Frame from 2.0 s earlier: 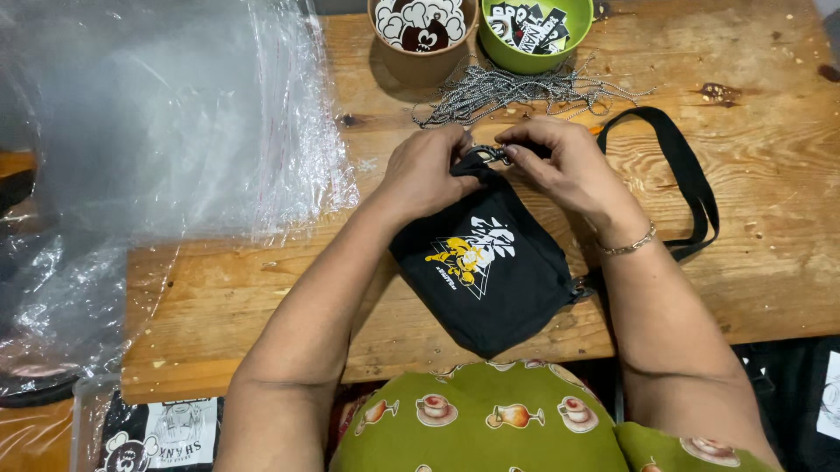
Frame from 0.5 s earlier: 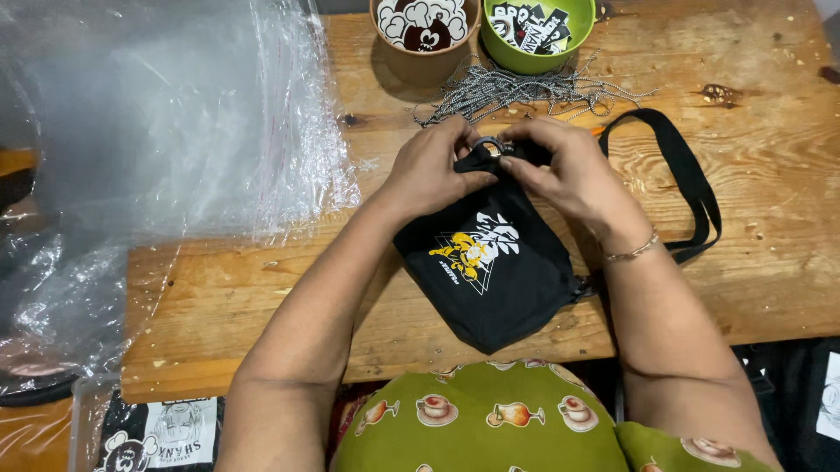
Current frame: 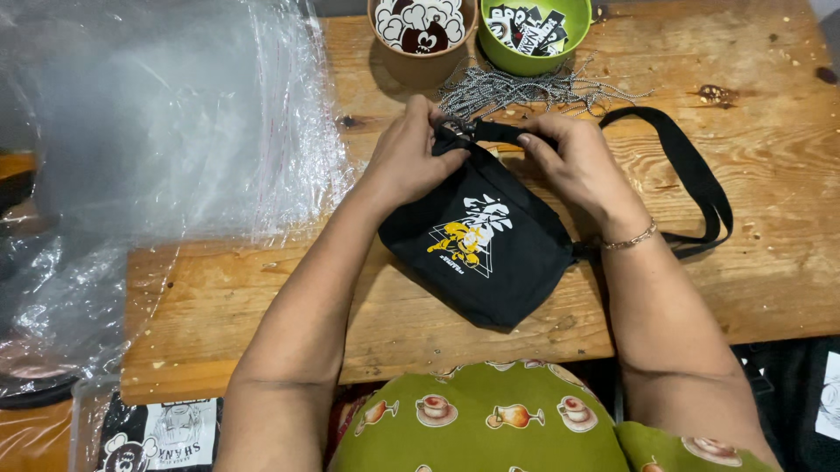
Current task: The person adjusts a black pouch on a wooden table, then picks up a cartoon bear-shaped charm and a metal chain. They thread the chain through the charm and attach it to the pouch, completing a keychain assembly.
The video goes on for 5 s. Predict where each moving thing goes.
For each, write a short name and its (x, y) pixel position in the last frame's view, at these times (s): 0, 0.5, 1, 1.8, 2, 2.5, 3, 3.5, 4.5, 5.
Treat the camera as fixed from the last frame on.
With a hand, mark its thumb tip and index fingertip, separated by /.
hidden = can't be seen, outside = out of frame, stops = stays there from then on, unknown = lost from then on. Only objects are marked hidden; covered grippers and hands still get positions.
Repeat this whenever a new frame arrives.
black printed pouch with strap: (475, 233) (476, 228) (481, 225) (476, 214) (474, 218) (472, 224) (476, 238) (482, 248) (473, 255) (464, 253)
left hand: (465, 158)/(441, 123) (460, 148)/(460, 110) (452, 158)/(451, 117) (431, 163)/(438, 134) (438, 170)/(439, 144) (433, 141)/(433, 151) (446, 181)/(431, 191) (444, 199)/(437, 200) (449, 187)/(437, 197) (447, 203)/(436, 191)
right hand: (523, 140)/(514, 135) (497, 183)/(499, 166) (503, 172)/(509, 156) (493, 187)/(500, 153) (500, 178)/(499, 165) (494, 180)/(487, 176) (482, 182)/(477, 186) (480, 187)/(477, 187) (472, 225)/(476, 211) (458, 209)/(453, 180)

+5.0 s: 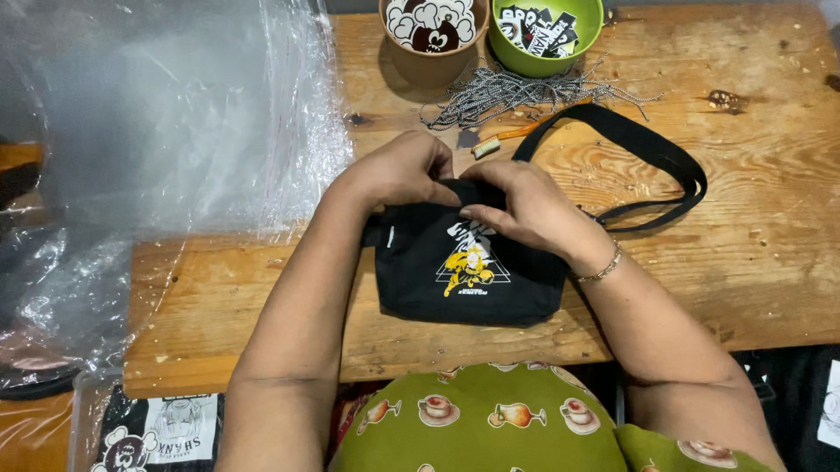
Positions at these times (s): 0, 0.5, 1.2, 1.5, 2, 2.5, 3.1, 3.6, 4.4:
black printed pouch with strap: (470, 253) (464, 247) (459, 247) (457, 251) (453, 255) (458, 240) (451, 240) (446, 246) (441, 261)
left hand: (454, 202)/(443, 190) (464, 203)/(469, 181) (460, 197)/(473, 185) (442, 200)/(463, 193) (439, 202)/(476, 190) (452, 190)/(474, 178) (439, 191)/(471, 179) (429, 200)/(443, 196) (454, 218)/(504, 185)
right hand: (465, 209)/(461, 180) (471, 199)/(478, 190) (557, 149)/(550, 110) (561, 140)/(575, 116) (573, 118)/(578, 112) (548, 167)/(546, 88) (531, 168)/(532, 166) (596, 115)/(610, 120) (561, 95)/(566, 133)

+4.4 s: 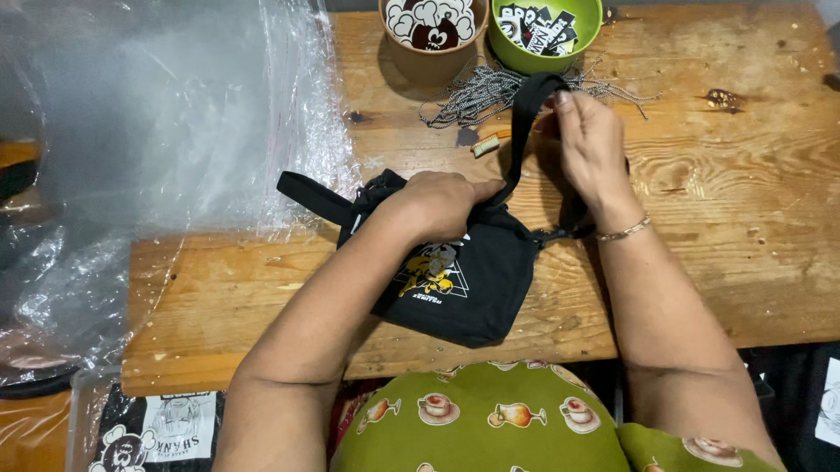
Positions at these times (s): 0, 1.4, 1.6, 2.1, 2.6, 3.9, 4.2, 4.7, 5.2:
black printed pouch with strap: (441, 260) (487, 242) (487, 244) (486, 247) (490, 240) (487, 247) (482, 256) (481, 261) (486, 267)
left hand: (454, 216)/(504, 184) (495, 192)/(487, 164) (491, 192)/(481, 163) (493, 195)/(468, 174) (453, 142)/(457, 145) (463, 186)/(454, 194) (464, 183)/(453, 194) (482, 222)/(466, 206) (491, 229)/(478, 210)
right hand: (561, 94)/(566, 132) (499, 166)/(494, 164) (495, 173)/(489, 179) (504, 194)/(494, 176) (500, 183)/(488, 178) (494, 213)/(492, 206) (495, 235)/(501, 236) (493, 205)/(494, 198) (484, 222)/(503, 230)

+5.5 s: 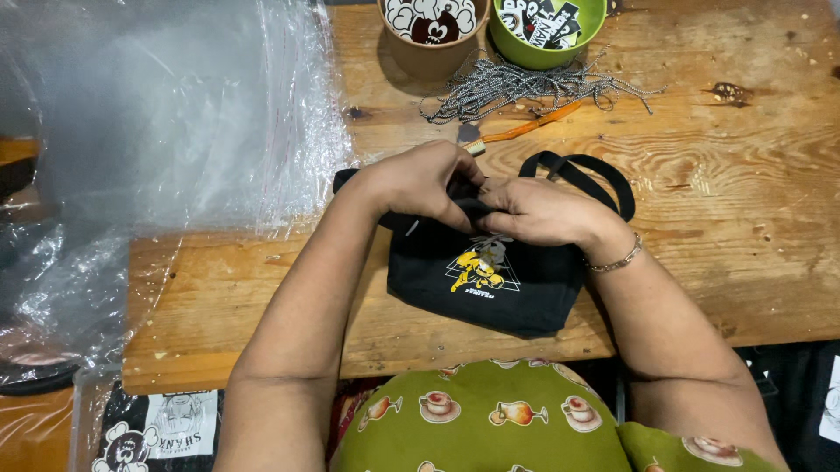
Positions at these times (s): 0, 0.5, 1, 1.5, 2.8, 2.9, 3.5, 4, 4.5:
black printed pouch with strap: (483, 262) (482, 254) (480, 235) (469, 224) (467, 226) (467, 222) stops
left hand: (471, 239)/(478, 200) (465, 204)/(469, 185) (463, 184)/(462, 173) (443, 171)/(440, 164) (442, 161)/(434, 154) (453, 158)/(439, 148) (485, 176)/(485, 153) (522, 194)/(512, 145) (520, 199)/(511, 151)
right hand: (479, 223)/(485, 228) (474, 209)/(458, 191) (484, 192)/(474, 155) (478, 181)/(472, 152) (472, 170)/(473, 153) (476, 166)/(475, 149) (528, 152)/(525, 128) (583, 177)/(582, 113) (572, 166)/(566, 128)

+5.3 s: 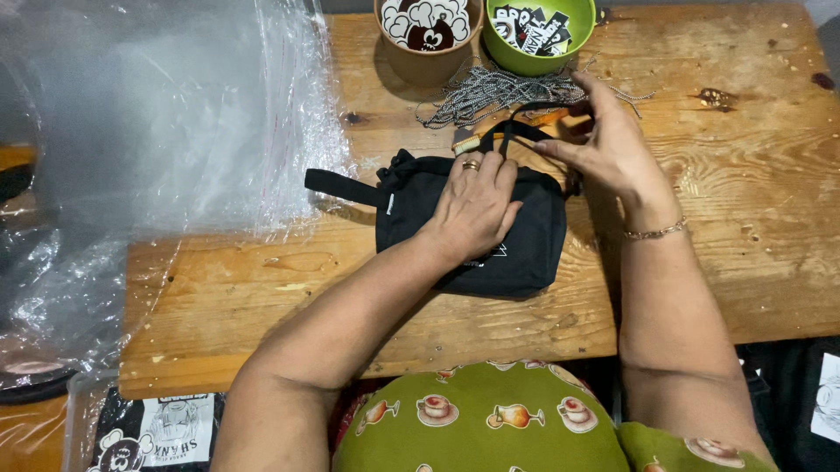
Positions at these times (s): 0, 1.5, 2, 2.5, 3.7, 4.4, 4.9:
black printed pouch with strap: (470, 226) (467, 221) (466, 222) (464, 227) (474, 246) (487, 275) (490, 268)
left hand: (519, 207)/(512, 166) (508, 190)/(476, 160) (504, 183)/(493, 173) (505, 185)/(497, 170) (497, 218)/(478, 193) (508, 246)/(501, 229) (510, 237)/(505, 218)
right hand: (539, 149)/(577, 74) (529, 141)/(527, 116) (504, 163)/(496, 160) (508, 183)/(497, 179) (513, 208)/(511, 198) (517, 200)/(504, 201) (496, 209)/(502, 202)

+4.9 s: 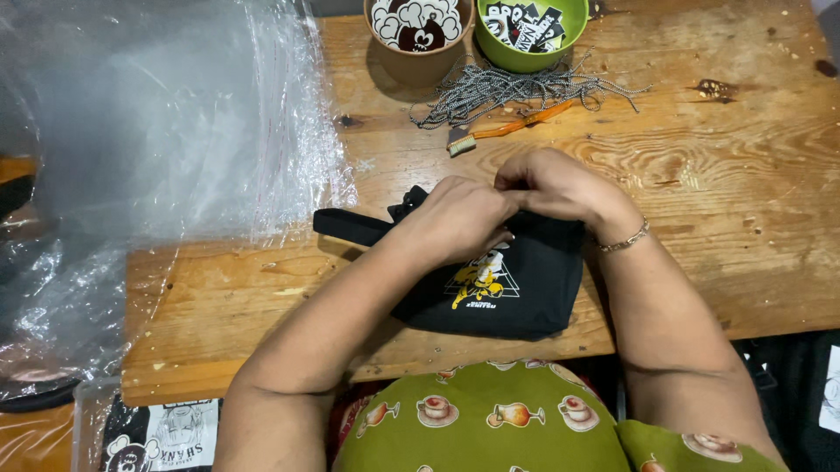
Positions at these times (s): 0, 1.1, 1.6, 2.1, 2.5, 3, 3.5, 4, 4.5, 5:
black printed pouch with strap: (488, 267) (475, 256) (467, 251) (472, 244) (464, 218) stops
left hand: (507, 235)/(502, 217) (473, 209)/(458, 202) (468, 194)/(463, 197) (479, 183)/(470, 167) (500, 224)/(485, 166) (508, 258)/(481, 196) (511, 257)/(478, 194) (515, 257)/(480, 190) (520, 256)/(480, 188) (525, 258)/(477, 189)
right hand: (493, 208)/(499, 201) (485, 206)/(481, 192) (481, 207)/(481, 195) (478, 208)/(492, 197) (482, 185)/(493, 185) (476, 185)/(484, 182) (479, 181)/(473, 166) (479, 180)/(478, 170) (485, 177)/(482, 156) (471, 172)/(477, 157)

